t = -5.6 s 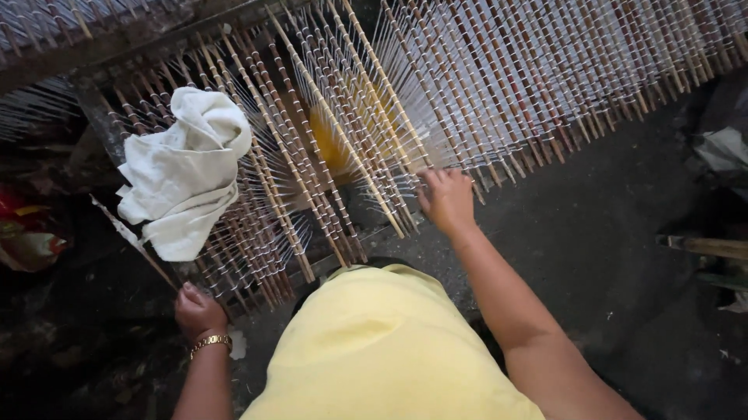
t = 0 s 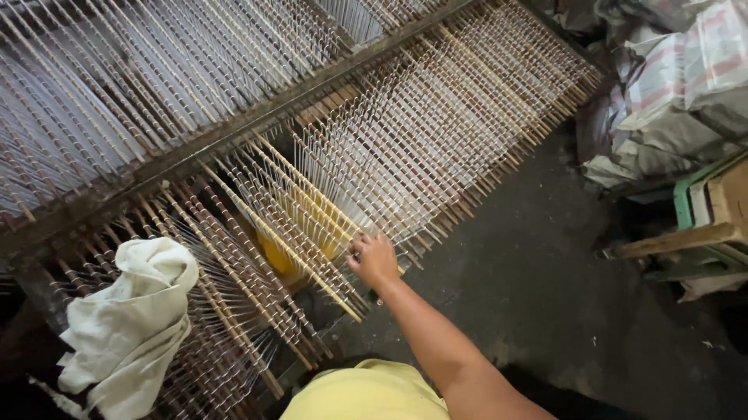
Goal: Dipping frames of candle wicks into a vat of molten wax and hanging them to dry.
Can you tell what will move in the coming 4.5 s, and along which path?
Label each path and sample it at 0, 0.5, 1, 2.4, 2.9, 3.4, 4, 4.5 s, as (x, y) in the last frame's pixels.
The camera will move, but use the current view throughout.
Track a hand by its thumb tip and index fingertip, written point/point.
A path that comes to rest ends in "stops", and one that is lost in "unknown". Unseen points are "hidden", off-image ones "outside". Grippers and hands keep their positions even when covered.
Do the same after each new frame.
bunch of three wooden rods with hanging wicks: (320, 210) (327, 187) (427, 181) hidden hidden outside outside outside
right hand: (345, 256)/(352, 254) (365, 245)/(372, 241) (498, 290)/(503, 283) unknown

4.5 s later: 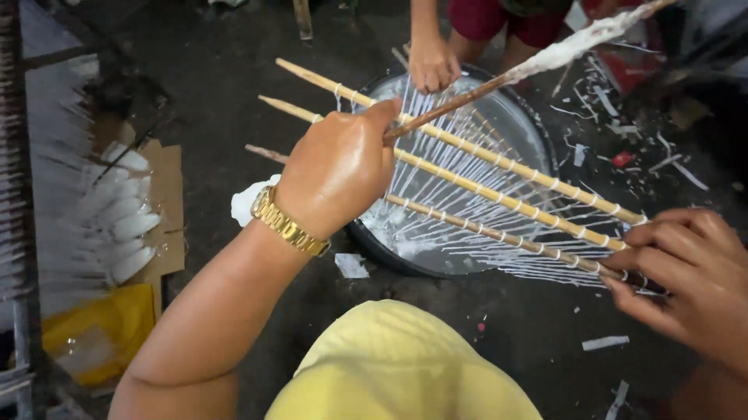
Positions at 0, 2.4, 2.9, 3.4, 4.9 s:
wax-coated wooden stick: (485, 89) (401, 247) (364, 228) (333, 227) (287, 271)
bunch of three wooden rods with hanging wicks: (462, 182) (635, 131) (596, 120) hidden (417, 164)
left hand: (376, 141)/(393, 101) (415, 231)/(419, 225) (386, 214)/(395, 213) (347, 210)/(354, 201) (319, 242)/(325, 232)
right hand: (604, 278)/(606, 264) (734, 303)/outside (683, 269)/(691, 256) unknown

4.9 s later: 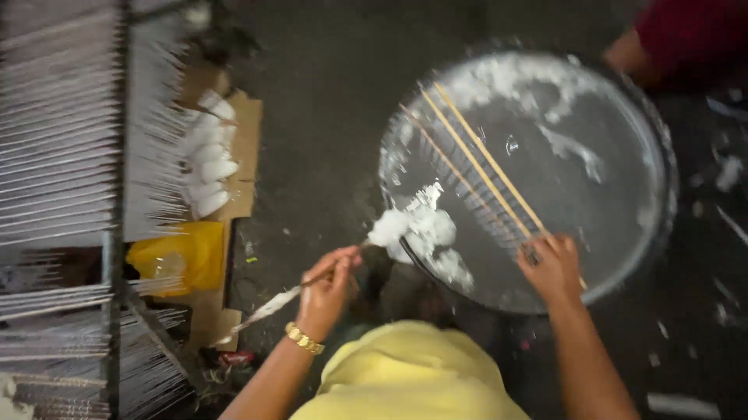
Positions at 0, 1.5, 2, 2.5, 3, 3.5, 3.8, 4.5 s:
wax-coated wooden stick: (306, 283) (412, 215) (420, 201) (429, 191) (401, 229) (399, 227) (372, 247) (352, 274)
bunch of three wooden rods with hanging wicks: (485, 177) (547, 147) (558, 144) (615, 115) (645, 121) (620, 148) (529, 153) (496, 177)
left hand: (345, 259)/(354, 249) (386, 238)/(392, 221) (393, 231)/(397, 213) (407, 213)/(409, 203) (380, 249)/(381, 245) (381, 242)/(385, 241) (352, 268)/(354, 266) (335, 296)/(338, 293)
right hand: (517, 251)/(528, 246) (630, 249)/(632, 246) (645, 254)/(649, 247) (735, 268)/outside outside (681, 258)/(695, 258) (588, 251)/(593, 251) (532, 252)/(537, 246)

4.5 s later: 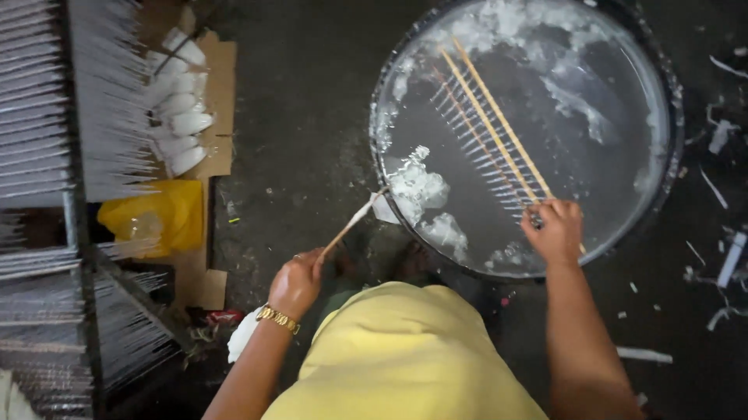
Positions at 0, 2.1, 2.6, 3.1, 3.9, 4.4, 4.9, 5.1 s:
wax-coated wooden stick: (339, 237) (327, 265) (214, 356) (124, 411) outside (95, 385) (153, 368) (178, 372)
bunch of three wooden rods with hanging wicks: (493, 134) hidden hidden (111, 211) outside outside outside outside
left hand: (321, 260)/(325, 257) (303, 300)/(313, 277) (200, 401)/(219, 387) outside outside outside/(107, 406) (154, 402)/(172, 396) (175, 411)/(188, 403)

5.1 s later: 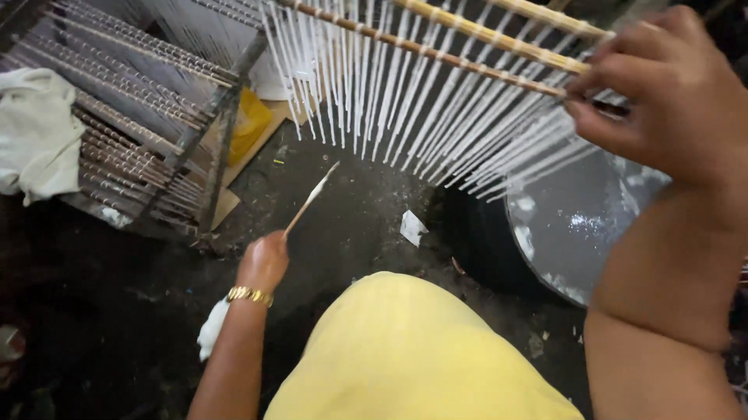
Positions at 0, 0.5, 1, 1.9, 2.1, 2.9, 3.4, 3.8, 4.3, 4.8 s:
wax-coated wooden stick: (302, 211) (151, 326) (13, 349) (62, 223) (62, 226) (53, 234) (44, 235) (48, 237) (58, 234) (64, 231)
bunch of three wooden rods with hanging wicks: (485, 35) outside outside outside outside (180, 4) (188, 9) stops
left hand: (280, 240)/(285, 244) (151, 371)/(153, 359) (92, 347)/(68, 336) (104, 216)/(119, 230) (104, 219)/(119, 233) (104, 227)/(115, 239) (98, 229)/(108, 241) (102, 229)/(111, 242) (107, 227)/(117, 239) (108, 226)/(117, 235)
right hand: (572, 103)/(579, 93) (465, 69)/(466, 62) outside outside (203, 8)/(207, 5) (219, 35)/(222, 30) (223, 40)/(226, 38) (213, 57)/(209, 52) (200, 70)/(198, 64) (187, 79)/(192, 76)

